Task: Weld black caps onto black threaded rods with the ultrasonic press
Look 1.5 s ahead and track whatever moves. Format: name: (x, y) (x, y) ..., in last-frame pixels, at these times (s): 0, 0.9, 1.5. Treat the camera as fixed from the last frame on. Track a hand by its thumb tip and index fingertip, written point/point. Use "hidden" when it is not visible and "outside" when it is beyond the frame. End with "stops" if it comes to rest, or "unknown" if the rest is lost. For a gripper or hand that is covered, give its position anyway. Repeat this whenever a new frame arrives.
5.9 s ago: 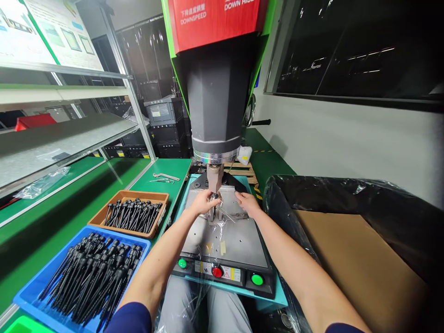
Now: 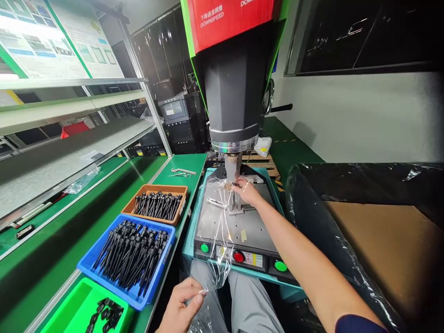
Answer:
black threaded rod: (233, 193) (269, 247) (198, 272)
black cap: (233, 185) (270, 227) (202, 248)
left hand: (201, 298)/(207, 304) (223, 323)/(222, 304) (204, 292)/(206, 294)
right hand: (232, 186)/(232, 184) (270, 227)/(269, 222) (202, 249)/(202, 244)

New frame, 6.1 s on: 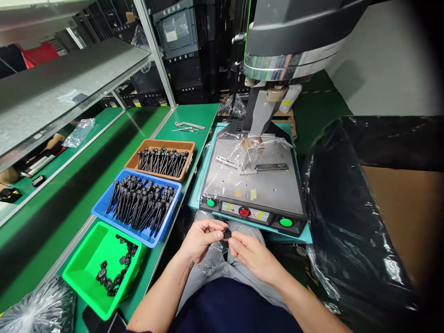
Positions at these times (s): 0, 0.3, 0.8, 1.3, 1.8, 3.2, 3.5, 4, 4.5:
black threaded rod: (228, 246) (229, 245) (230, 246) (251, 254) (287, 200) (250, 149) stops
black cap: (227, 234) (230, 232) (232, 231) (242, 229) (289, 183) (253, 140) stops
clear plastic film: (232, 190) (232, 190) (232, 190) (232, 190) (231, 187) (234, 184) (234, 184) (237, 184) (241, 185)
left hand: (225, 235)/(222, 229) (227, 235)/(223, 230) (231, 234)/(227, 230) (239, 239)/(243, 224) (245, 254)/(245, 236) (228, 244)/(238, 232) (227, 244)/(237, 232) (224, 245)/(234, 235) (211, 248)/(218, 238)
right hand: (228, 237)/(235, 254) (229, 237)/(236, 253) (231, 237)/(237, 253) (243, 231)/(239, 243) (284, 182)/(281, 181) (252, 140)/(253, 138) (255, 140)/(256, 138) (275, 123)/(276, 131) (283, 140)/(287, 142)

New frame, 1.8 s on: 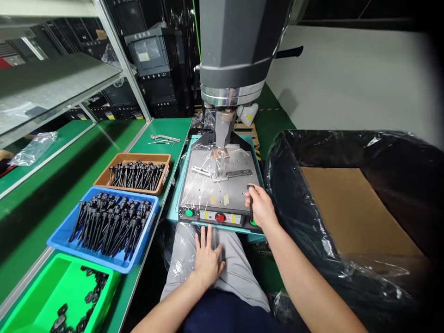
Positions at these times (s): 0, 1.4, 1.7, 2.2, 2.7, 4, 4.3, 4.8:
black threaded rod: (251, 203) (219, 160) stops
black cap: (250, 188) (219, 152) stops
clear plastic film: (207, 196) (208, 193) (208, 193) (211, 192) (214, 193) (225, 189) (223, 187) (221, 187)
left hand: (223, 262)/(222, 243) (206, 254)/(213, 240) (205, 254)/(213, 240) (203, 256)/(210, 243) (190, 262)/(197, 250) (225, 165)/(224, 150) (228, 164)/(227, 154) (225, 163)/(221, 156)
right hand: (246, 187)/(246, 186) (218, 152)/(219, 150) (221, 153)/(222, 150) (235, 138)/(237, 144) (242, 152)/(246, 154) (250, 149)/(254, 149) (249, 146)/(253, 147) (241, 156)/(244, 158)

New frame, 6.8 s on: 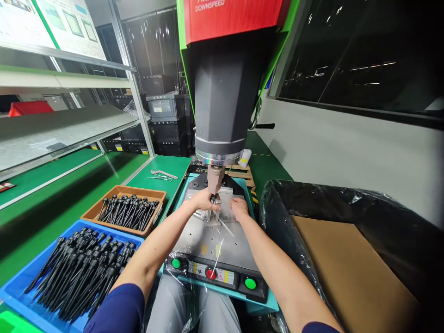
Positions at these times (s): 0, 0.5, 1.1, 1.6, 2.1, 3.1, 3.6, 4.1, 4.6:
clear plastic film: (212, 233) (212, 234) (203, 241) (203, 241) (203, 241) (203, 241) (206, 244) (205, 245) (205, 248)
left hand: (219, 210)/(221, 194) (214, 211)/(214, 192) (168, 259)/(163, 238) (177, 260)/(173, 236) (178, 259)/(174, 236) (191, 273)/(185, 251) (195, 305)/(205, 289) (191, 316)/(203, 299) (193, 315)/(204, 297)

